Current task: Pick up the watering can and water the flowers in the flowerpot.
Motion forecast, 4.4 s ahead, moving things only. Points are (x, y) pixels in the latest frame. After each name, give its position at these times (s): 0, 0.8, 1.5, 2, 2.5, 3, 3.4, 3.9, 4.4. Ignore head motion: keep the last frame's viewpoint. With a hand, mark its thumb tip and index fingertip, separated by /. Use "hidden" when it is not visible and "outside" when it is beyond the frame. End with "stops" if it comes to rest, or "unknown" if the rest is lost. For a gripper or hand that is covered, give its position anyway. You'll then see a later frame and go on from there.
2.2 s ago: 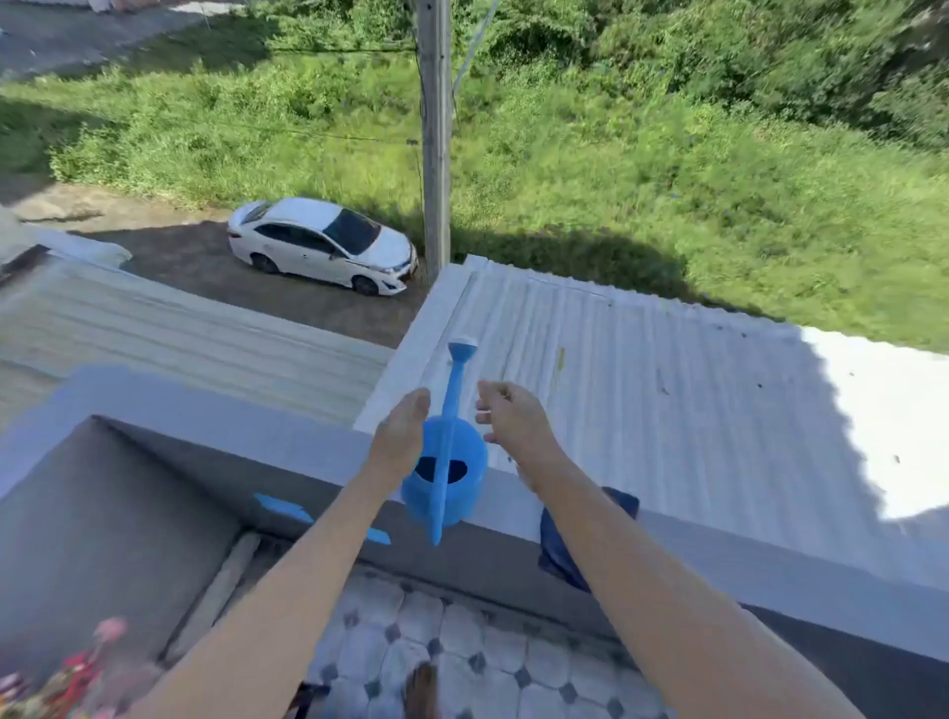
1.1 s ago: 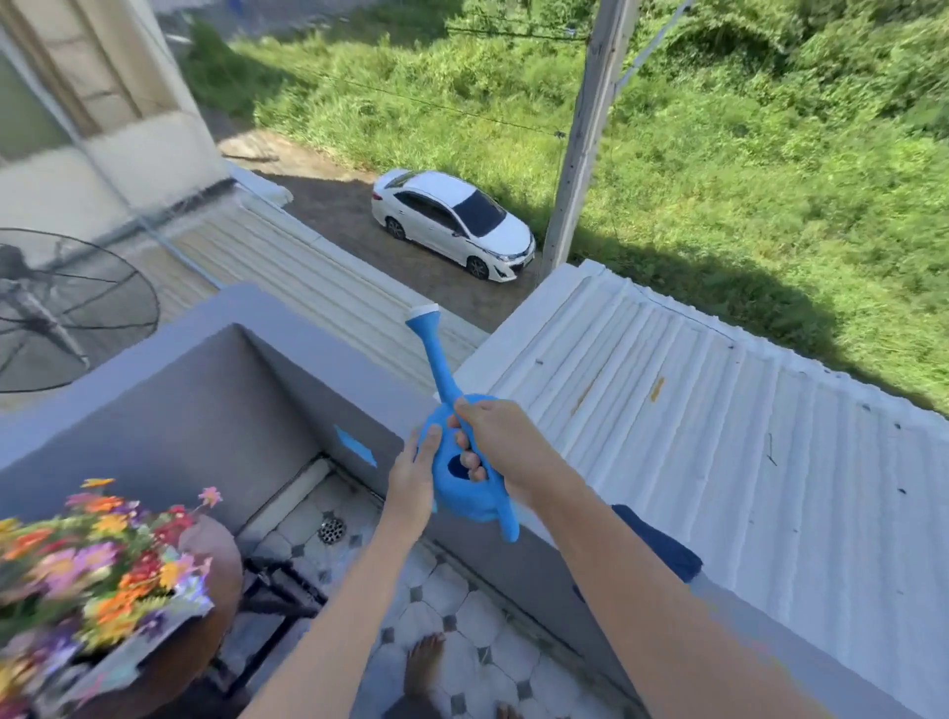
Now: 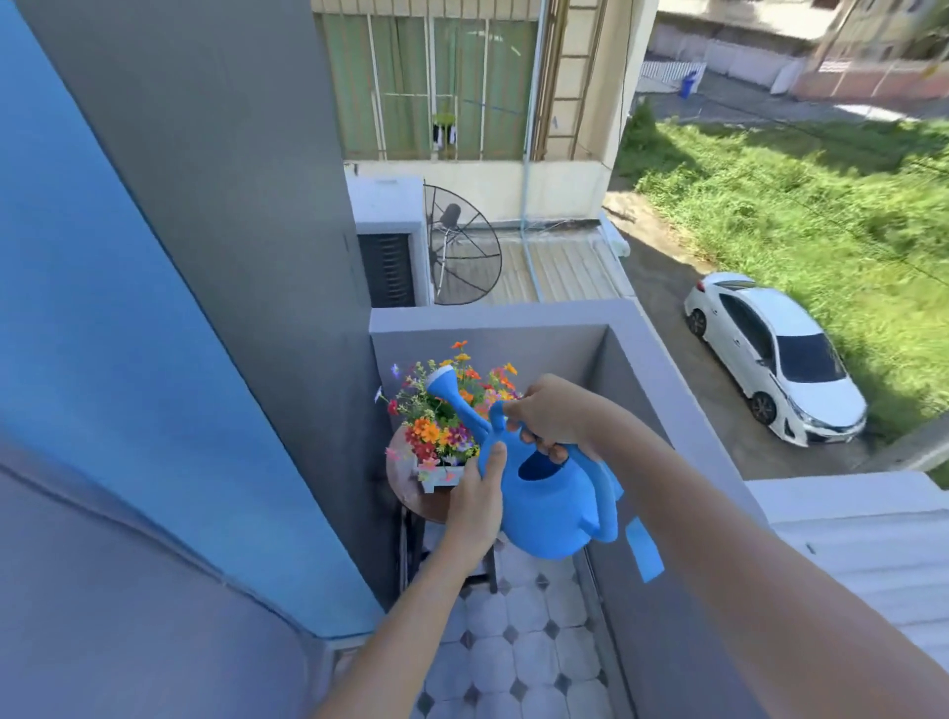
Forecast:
blue watering can: (544, 492) (517, 470) (570, 507) (503, 481) (504, 451) (568, 477) (571, 509) (516, 490) (575, 491)
left hand: (499, 440)/(516, 438) (473, 414)/(494, 423) (523, 440)/(539, 445) (458, 425)/(484, 429) (461, 390)/(487, 406) (532, 408)/(552, 426) (530, 443)/(557, 459) (479, 429)/(491, 434) (568, 440)/(566, 442)
right hand: (522, 426)/(508, 436) (505, 401)/(496, 411) (546, 417)/(547, 442) (484, 400)/(480, 420) (499, 381)/(489, 394) (560, 394)/(559, 412) (546, 406)/(551, 441) (503, 399)/(502, 420) (602, 431)/(579, 432)

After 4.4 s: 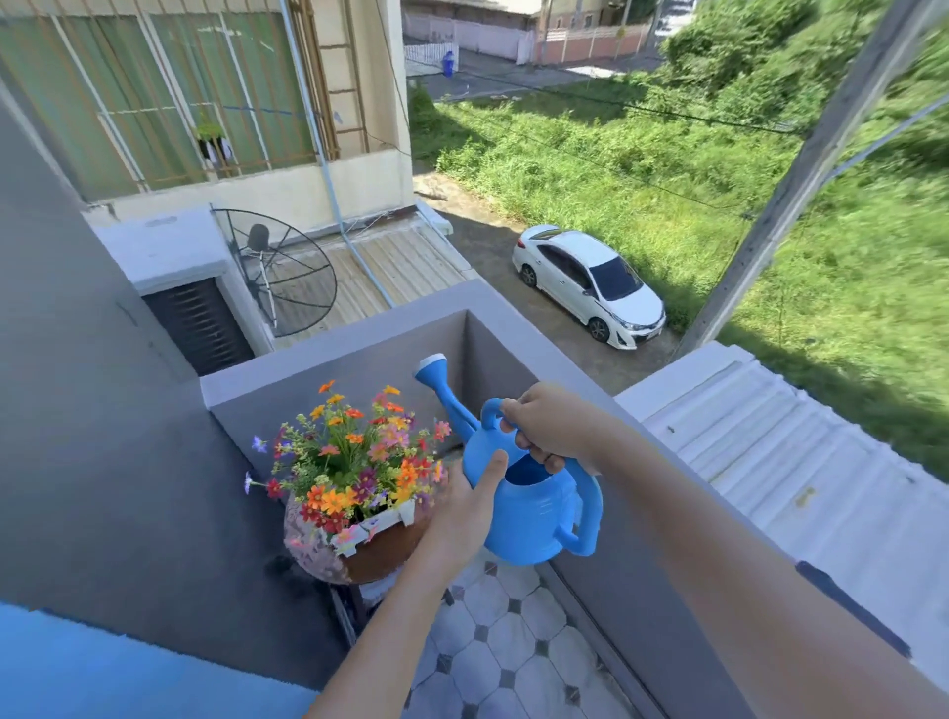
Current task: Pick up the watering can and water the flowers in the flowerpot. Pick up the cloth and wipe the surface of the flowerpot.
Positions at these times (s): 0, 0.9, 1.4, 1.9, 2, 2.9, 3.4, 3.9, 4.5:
blue watering can: (519, 492) (723, 504) (721, 499) (722, 502) (724, 499) (718, 492) stops
dark blue cloth: (853, 608) (853, 608) (853, 608) (853, 608) (853, 608) (853, 608) (834, 624) (864, 639) (900, 529)
left hand: (498, 448)/(493, 448) (763, 468)/(748, 475) (746, 457)/(739, 471) (749, 455)/(745, 471) (750, 452)/(745, 468) outside (845, 625)/(802, 588) (875, 618)/(860, 611) (876, 490)/(878, 480)
right hand: (525, 425)/(503, 434) (786, 472)/(757, 481) (773, 471)/(752, 479) (790, 471)/(768, 484) (794, 465)/(764, 479) (920, 624)/(893, 624) (872, 648)/(875, 661) (850, 632)/(876, 666) (937, 519)/(920, 507)

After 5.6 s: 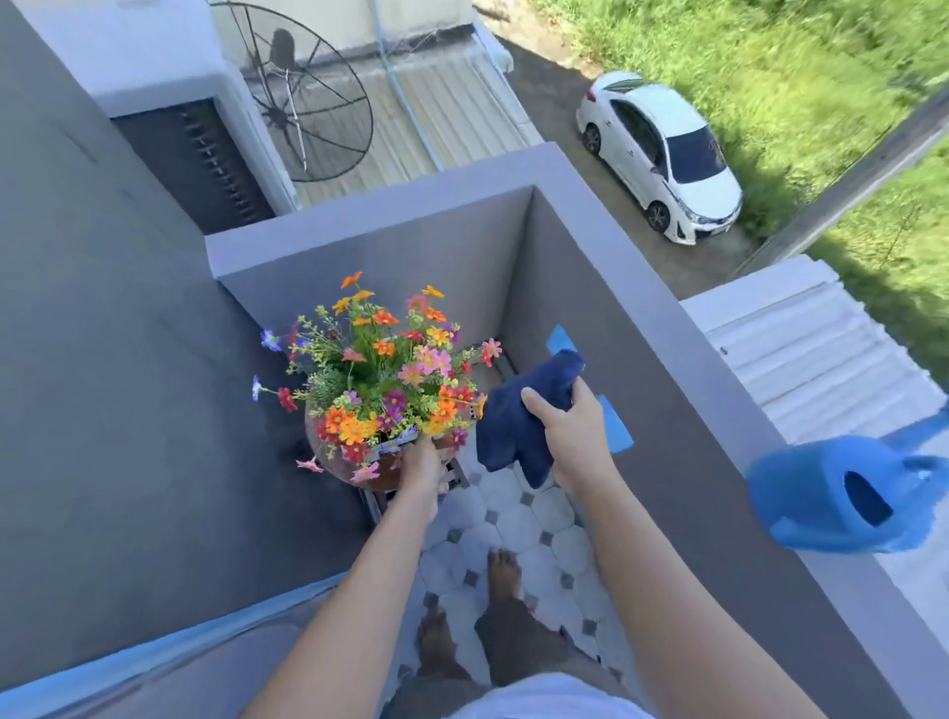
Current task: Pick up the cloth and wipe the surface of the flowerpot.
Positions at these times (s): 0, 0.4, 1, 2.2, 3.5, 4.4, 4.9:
dark blue cloth: (522, 418) (526, 385) (477, 261) (506, 31) (531, 32) (537, 45) (607, 54)
white flowerpot with colorful flowers: (383, 388) (381, 391) (310, 250) outside outside outside outside
left hand: (415, 445)/(424, 443) (417, 455)/(420, 441) (333, 324)/(354, 324) (322, 116)/(347, 86) (347, 144)/(377, 103) (394, 100)/(399, 80) unknown
right hand: (528, 392)/(543, 383) (526, 364)/(536, 358) (491, 253)/(491, 246) outside outside outside outside

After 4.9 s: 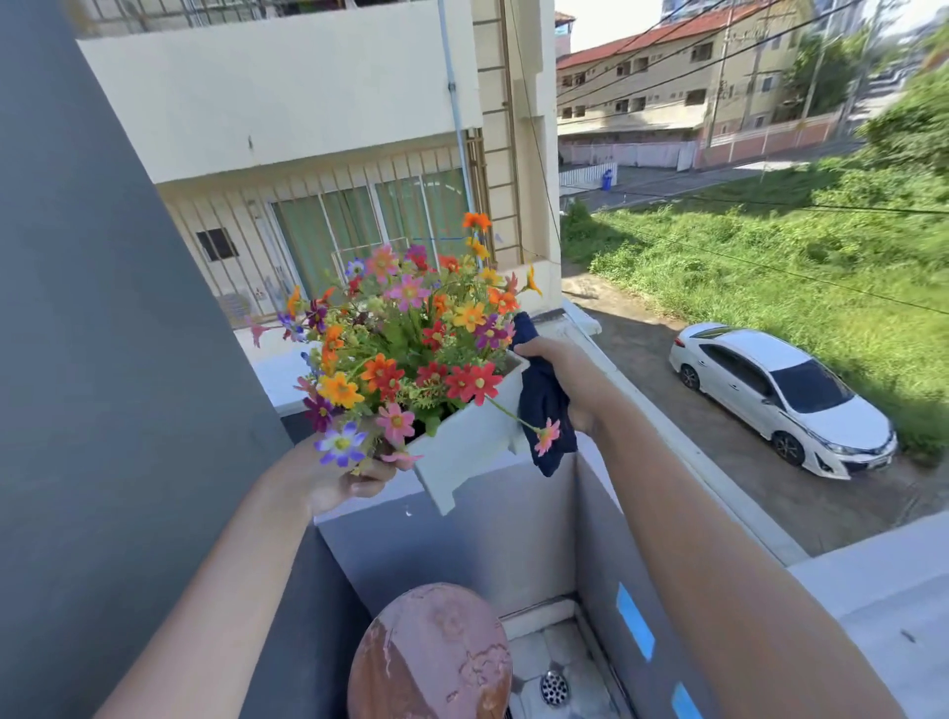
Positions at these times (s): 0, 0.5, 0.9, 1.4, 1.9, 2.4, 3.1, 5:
dark blue cloth: (543, 400) (533, 458) (495, 453) (460, 456) (462, 443) (469, 419) (495, 423) (546, 444)
white flowerpot with colorful flowers: (423, 378) (423, 388) (424, 374) (381, 380) (371, 354) (379, 348) (394, 356) (436, 385)
right hand: (513, 354)/(524, 371) (497, 407)/(518, 399) (475, 400)/(500, 402) (471, 410)/(466, 426) (466, 419)/(453, 406) (476, 374)/(487, 398) (508, 390)/(509, 409) (528, 389)/(530, 380)

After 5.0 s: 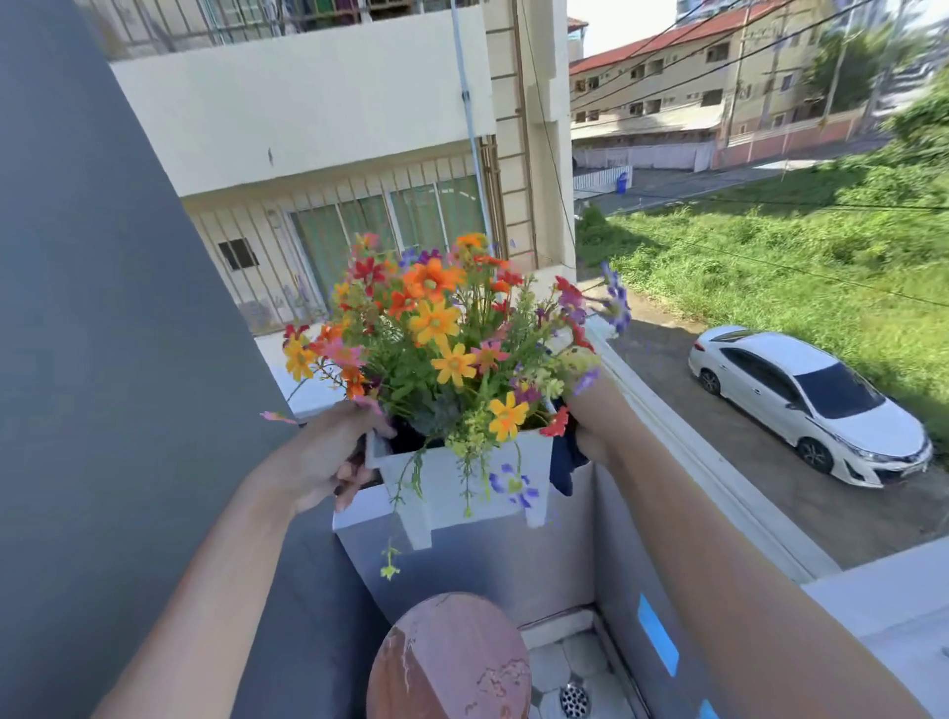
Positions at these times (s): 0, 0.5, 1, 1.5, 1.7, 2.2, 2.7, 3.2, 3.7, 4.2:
dark blue cloth: (564, 452) (553, 457) (543, 462) (525, 437) (527, 412) (476, 456) (500, 419) (552, 423) (586, 445) (579, 464)
white flowerpot with colorful flowers: (452, 393) (455, 405) (479, 374) (440, 383) (415, 387) (389, 351) (405, 359) (426, 365) (452, 390) (464, 391)
left hand: (378, 431)/(361, 450) (381, 440)/(361, 468) (438, 474)/(444, 482) (444, 452)/(455, 477) (428, 465)/(429, 477) (410, 427)/(408, 429) (421, 444)/(414, 447) (412, 451)/(405, 453) (368, 454)/(368, 469) (365, 425)/(366, 442)

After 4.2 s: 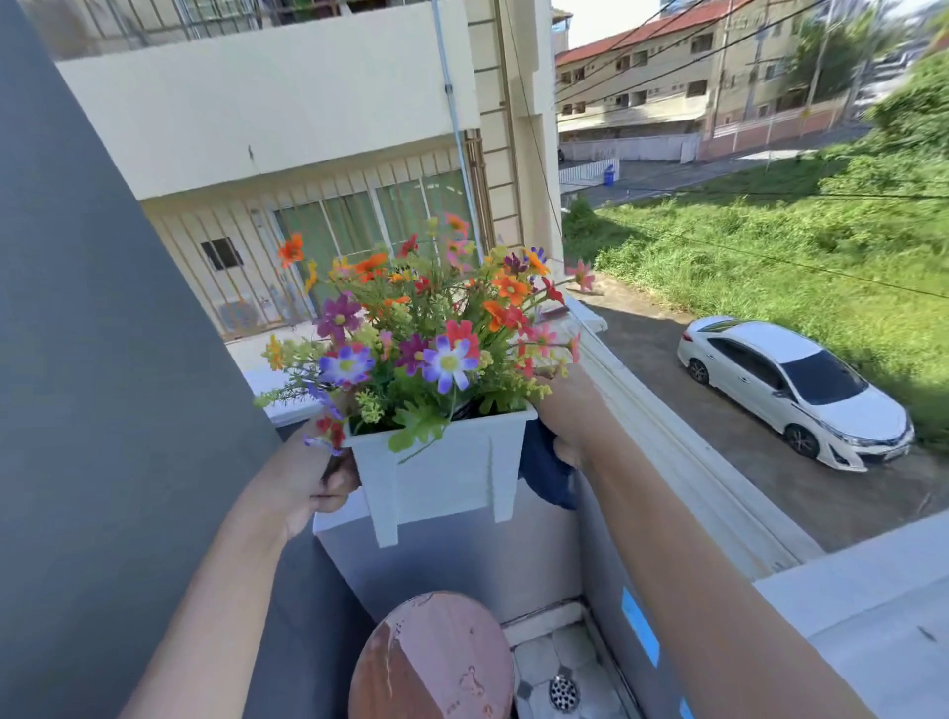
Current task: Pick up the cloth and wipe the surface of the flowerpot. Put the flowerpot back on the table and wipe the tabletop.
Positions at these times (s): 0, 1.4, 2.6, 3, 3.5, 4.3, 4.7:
dark blue cloth: (547, 464) (455, 470) (380, 643) (390, 640) (446, 600) (501, 627) (434, 629)
white flowerpot with colorful flowers: (430, 393) (356, 447) (329, 469) (328, 486) (328, 494) (325, 504) (326, 505)
left hand: (330, 431)/(331, 448) (366, 518)/(391, 520) (334, 540)/(354, 526) (333, 551)/(346, 542) (332, 554)/(348, 543) (333, 562)/(342, 550) (341, 558)/(346, 549)
right hand: (509, 381)/(538, 388) (452, 442)/(440, 429) (373, 688)/(366, 663) (393, 681)/(382, 649) (434, 637)/(427, 610) (504, 669)/(494, 636) (414, 667)/(408, 637)

